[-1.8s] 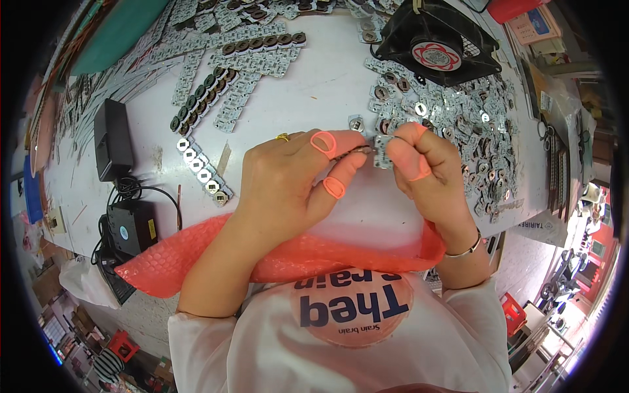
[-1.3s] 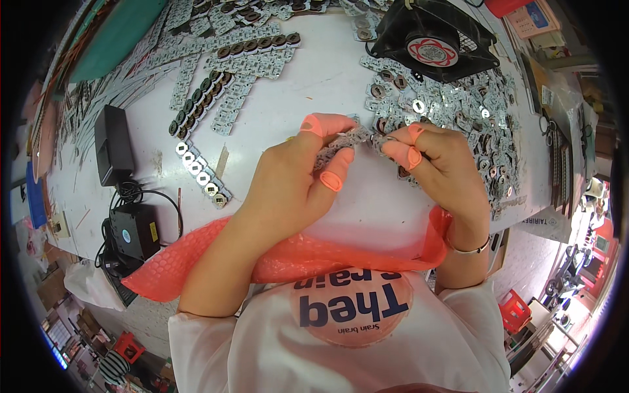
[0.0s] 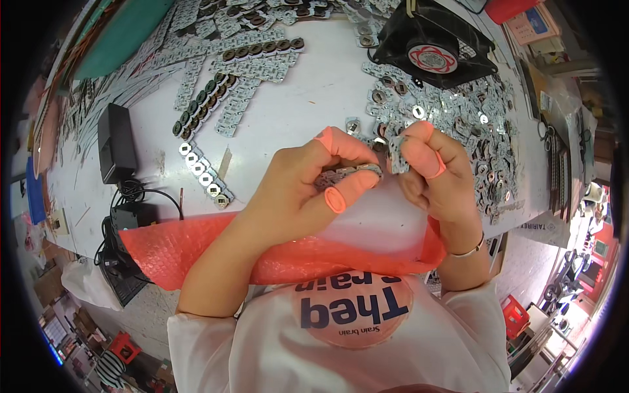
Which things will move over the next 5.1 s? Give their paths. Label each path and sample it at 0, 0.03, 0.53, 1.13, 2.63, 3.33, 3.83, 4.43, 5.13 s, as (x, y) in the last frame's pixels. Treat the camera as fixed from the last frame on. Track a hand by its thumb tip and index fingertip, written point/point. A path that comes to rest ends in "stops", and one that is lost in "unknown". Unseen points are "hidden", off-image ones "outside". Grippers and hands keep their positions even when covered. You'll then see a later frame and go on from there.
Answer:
strip of small circuit boards: (346, 175) (345, 175) (343, 154) (344, 156) (346, 155) (352, 153) (357, 165) (349, 149) (350, 156)
left hand: (366, 181)/(365, 164) (365, 180)/(364, 162) (357, 162)/(355, 143) (357, 165)/(358, 145) (358, 161)/(358, 144) (360, 159)/(365, 140) (366, 174)/(362, 151) (355, 161)/(359, 137) (358, 160)/(363, 140)
right hand: (405, 153)/(397, 168) (404, 150)/(397, 166) (391, 148)/(397, 161) (409, 149)/(409, 150) (387, 153)/(393, 168) (398, 153)/(397, 158) (389, 170)/(385, 179) (388, 162)/(387, 172) (398, 152)/(395, 167)

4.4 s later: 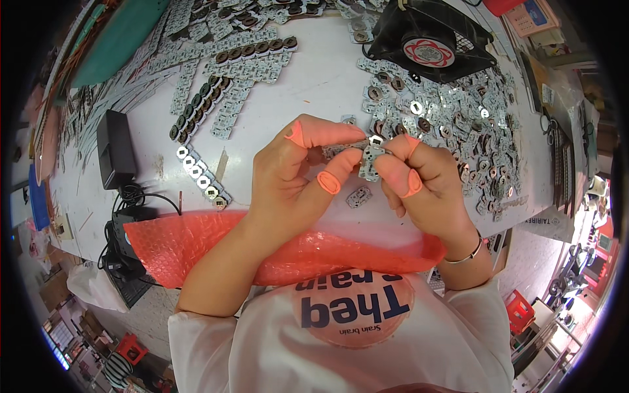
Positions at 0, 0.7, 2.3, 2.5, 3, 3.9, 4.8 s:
strip of small circuit boards: (344, 149) (345, 156) (359, 154) (366, 168) (362, 185) (359, 152) (359, 151)
left hand: (351, 161)/(354, 137) (354, 160)/(358, 140) (359, 165)/(365, 143) (363, 175)/(364, 149) (360, 192)/(367, 160) (358, 163)/(353, 144) (357, 160)/(354, 144)
right hand: (385, 161)/(385, 171) (395, 151)/(392, 166) (404, 151)/(404, 157) (392, 162)/(392, 167) (404, 161)/(400, 182) (390, 143)/(386, 163) (400, 132)/(393, 153)

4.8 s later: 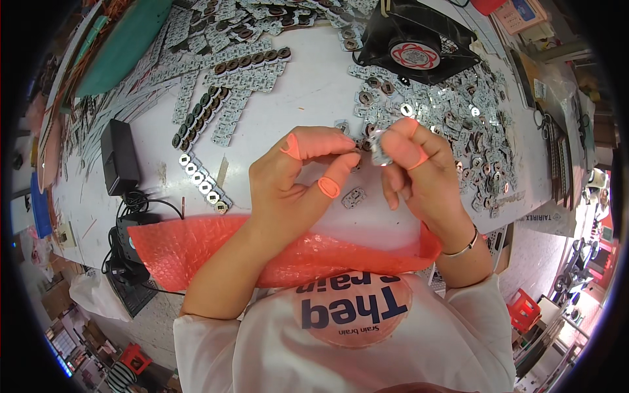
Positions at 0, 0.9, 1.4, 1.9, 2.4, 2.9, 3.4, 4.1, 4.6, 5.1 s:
strip of small circuit boards: (352, 152) (351, 153) (354, 156) (364, 156) (365, 168) (374, 149) hidden hidden hidden hidden
strip of small circuit boards with shiny discs: (202, 183) (202, 183) (202, 183) (202, 183) (202, 183) (202, 183) (209, 189) (262, 180) (312, 176) (333, 183)
left hand: (350, 162)/(347, 146) (345, 165)/(350, 140) (345, 167)/(353, 143) (353, 172)/(361, 140) (353, 169)/(355, 146) (360, 174)/(356, 148) (222, 179)/(219, 153) (263, 191)/(266, 164) (319, 175)/(313, 168) (332, 188)/(329, 175)
right hand: (390, 133)/(385, 153) (387, 147)/(382, 146) (388, 144)/(378, 145) (372, 149)/(369, 157) (371, 149)/(370, 164) (398, 121)/(391, 133) (342, 203)/(343, 206) (364, 163)/(359, 168) (354, 164)/(354, 166) (362, 186)/(358, 182)

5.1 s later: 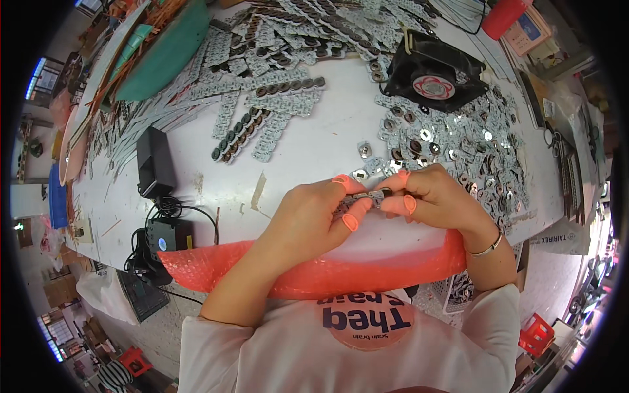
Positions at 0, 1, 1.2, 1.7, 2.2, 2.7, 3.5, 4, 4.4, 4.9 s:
strip of small circuit boards with shiny discs: (362, 199) (402, 153) (398, 155) (392, 153) (386, 150) (386, 170) (387, 181) (387, 181) (395, 162) (398, 147)
left hand: (360, 204)/(357, 193) (393, 165)/(395, 151) (390, 164)/(394, 151) (392, 164)/(397, 153) (387, 159)/(388, 149) (391, 181)/(383, 169) (390, 194)/(387, 182) (392, 193)/(396, 178) (395, 173)/(395, 154) (394, 158)/(398, 134)
right hand: (387, 203)/(383, 200) (417, 156)/(419, 164) (415, 154)/(418, 162) (415, 152)/(416, 165) (425, 159)/(425, 162) (422, 170)/(426, 170) (416, 186)/(417, 180) (420, 170)/(423, 184) (422, 159)/(421, 173) (428, 150)/(431, 164)

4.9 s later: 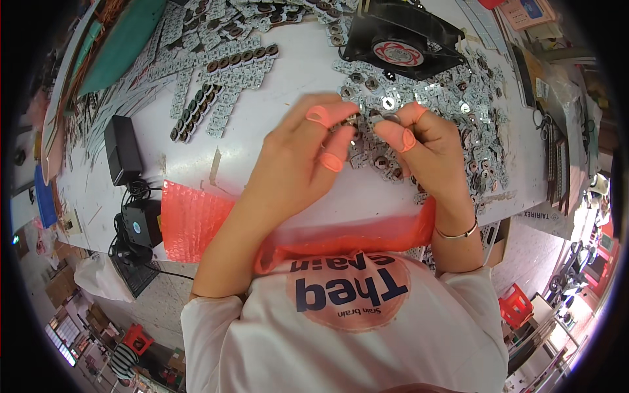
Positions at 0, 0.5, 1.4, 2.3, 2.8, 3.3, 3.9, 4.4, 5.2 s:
strip of small circuit boards with shiny discs: (346, 124) (345, 148) (338, 134) (352, 143) (347, 134) (351, 134) (355, 135) (354, 153) (360, 142)
left hand: (346, 133)/(350, 108) (354, 153)/(352, 136) (350, 134)/(348, 118) (354, 148)/(353, 131) (350, 140)/(354, 121) (355, 141)/(355, 127) (349, 142)/(349, 123) (354, 155)/(357, 136) (358, 145)/(361, 128)
right hand: (387, 125)/(391, 139) (384, 146)/(386, 149) (385, 131)/(389, 148) (379, 144)/(378, 152) (383, 135)/(384, 146) (383, 131)/(387, 144) (391, 142)/(393, 148) (389, 147)/(388, 163) (385, 132)/(394, 150)

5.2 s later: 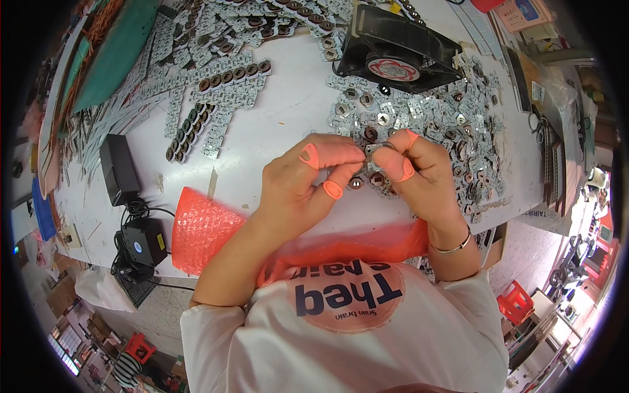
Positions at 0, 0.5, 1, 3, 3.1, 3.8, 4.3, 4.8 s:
strip of small circuit boards with shiny discs: (355, 163) (359, 156) (366, 175) hidden hidden hidden hidden hidden
left hand: (353, 165)/(355, 149) (351, 163)/(352, 142) (350, 176)/(359, 155) (342, 185)/(334, 148) (341, 186)/(334, 150) (339, 186)/(338, 152) (342, 182)/(338, 151) (343, 174)/(339, 156)
right hand: (380, 151)/(390, 168) (379, 159)/(383, 165) (375, 165)/(372, 177) (370, 155)/(369, 161) (371, 155)/(370, 161) (371, 160)/(371, 161) (363, 170)/(368, 168) (373, 154)/(374, 161)

